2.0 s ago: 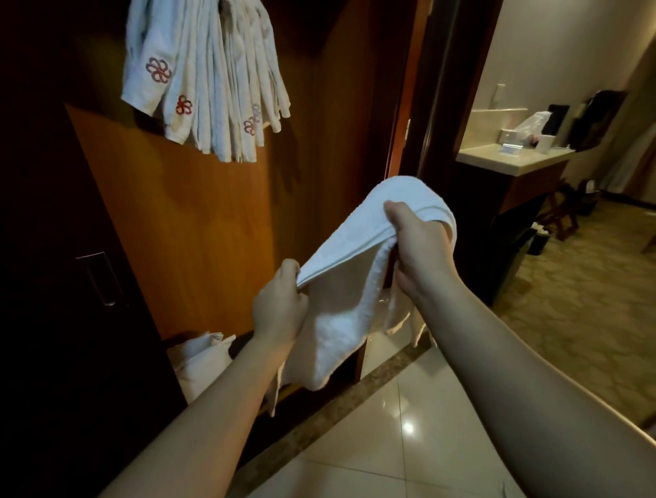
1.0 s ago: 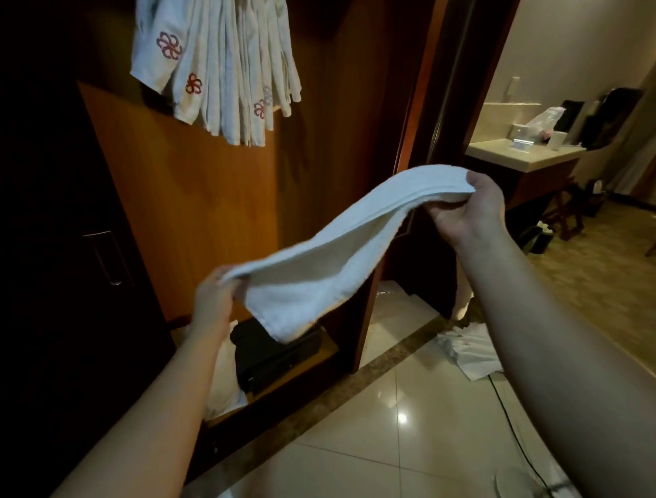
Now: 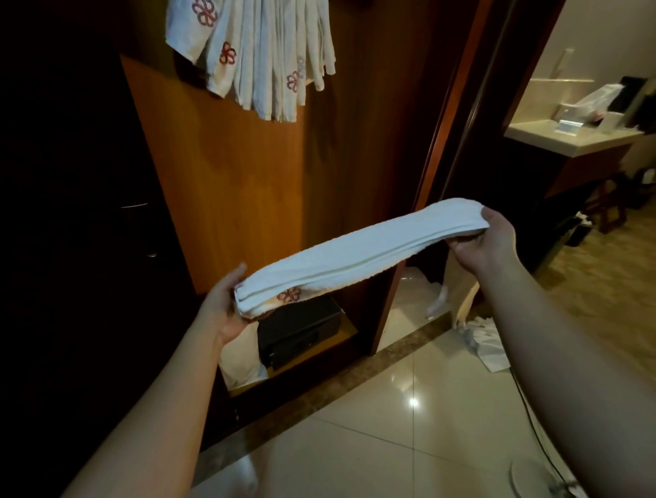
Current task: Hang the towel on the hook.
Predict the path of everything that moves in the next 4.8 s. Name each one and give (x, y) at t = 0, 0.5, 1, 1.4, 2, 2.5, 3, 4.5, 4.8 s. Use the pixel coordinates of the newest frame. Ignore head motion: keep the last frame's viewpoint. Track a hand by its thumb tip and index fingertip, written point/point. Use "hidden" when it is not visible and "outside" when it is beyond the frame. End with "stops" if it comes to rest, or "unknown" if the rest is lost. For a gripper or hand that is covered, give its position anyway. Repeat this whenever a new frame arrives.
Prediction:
white towel with red flower: (425, 224) (423, 204) (384, 127) (349, 21) outside outside outside stops
left hand: (251, 268)/(259, 280) (294, 349)/(287, 329) (314, 242)/(348, 250) (288, 101)/(301, 134) outside/(239, 13) outside outside (253, 68)/(237, 63) (321, 177)/(307, 161)
right hand: (473, 210)/(462, 214) (444, 191)/(438, 204) (379, 121)/(370, 145) outside/(368, 31) outside/(391, 21) outside outside (333, 48)/(330, 59) (356, 194)/(361, 176)

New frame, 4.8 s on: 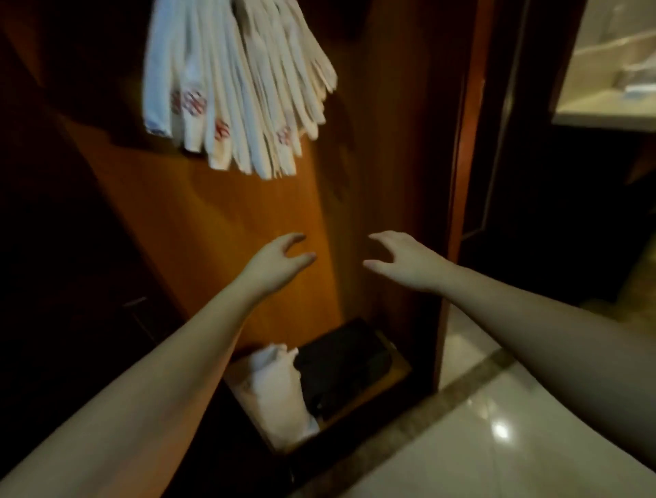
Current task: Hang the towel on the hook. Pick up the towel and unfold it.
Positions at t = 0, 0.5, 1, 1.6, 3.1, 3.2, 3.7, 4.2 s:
left hand: (316, 248)/(302, 228) (476, 365)/(466, 340) (602, 387)/(589, 373) outside outside outside outside outside
right hand: (362, 259)/(368, 232) (525, 400)/(533, 371) outside outside outside outside outside outside

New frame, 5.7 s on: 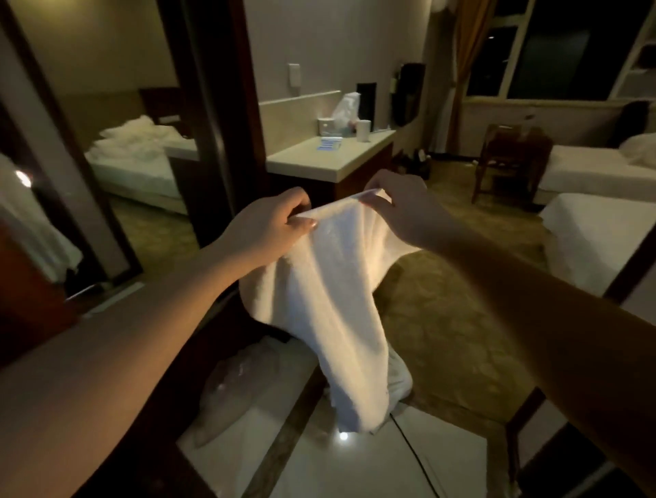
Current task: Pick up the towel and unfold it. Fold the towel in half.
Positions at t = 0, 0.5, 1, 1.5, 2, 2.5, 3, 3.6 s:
white towel with purple flower: (338, 298) outside hidden hidden hidden hidden hidden hidden
left hand: (317, 215)/(302, 215) outside unknown
right hand: (361, 194)/(362, 194) (144, 276)/(161, 280) outside unknown

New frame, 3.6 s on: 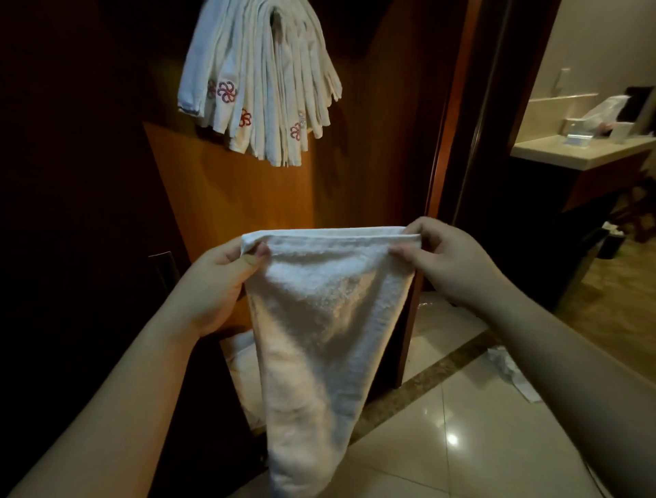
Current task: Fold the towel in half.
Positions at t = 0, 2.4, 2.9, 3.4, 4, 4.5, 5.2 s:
white towel with purple flower: (320, 354) hidden (324, 427) (355, 405) (354, 403) (371, 361) (380, 324)

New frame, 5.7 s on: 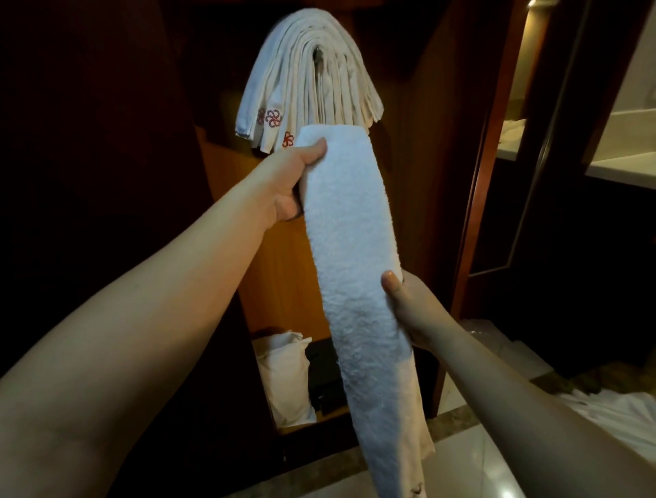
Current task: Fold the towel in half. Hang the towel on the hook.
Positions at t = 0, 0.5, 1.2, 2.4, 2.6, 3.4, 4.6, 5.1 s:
white towel with purple flower: (364, 313) (359, 320) (370, 305) (414, 184) (411, 173) (421, 159) (426, 163) (417, 172)
left hand: (331, 152)/(320, 158) (337, 171)/(326, 179) (334, 197)/(338, 216) (369, 226)/(371, 223) (374, 235)/(371, 224) (374, 286)/(359, 266) (287, 257)/(293, 254) unknown
right hand: (377, 281)/(355, 275) (370, 277)/(348, 289) (386, 281)/(356, 292) (392, 186)/(402, 190) (388, 179)/(388, 196) (406, 165)/(401, 188) (457, 139)/(447, 151) unknown

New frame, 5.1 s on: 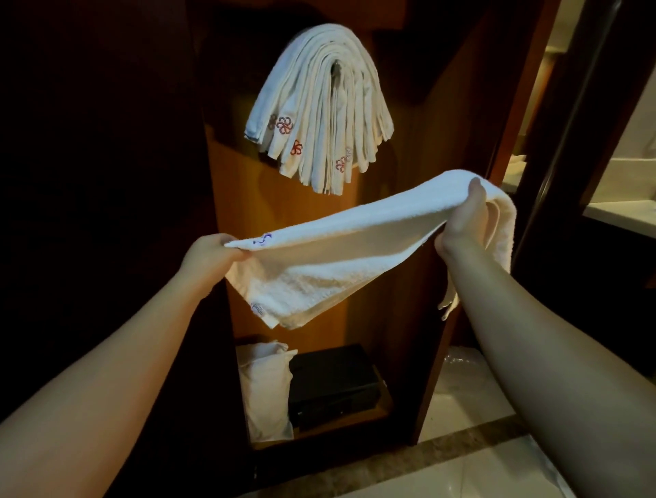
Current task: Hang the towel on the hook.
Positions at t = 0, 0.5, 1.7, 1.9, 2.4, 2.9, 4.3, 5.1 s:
white towel with purple flower: (426, 195) (416, 204) (415, 233) (411, 218) (392, 183) (362, 142) (331, 4) hidden

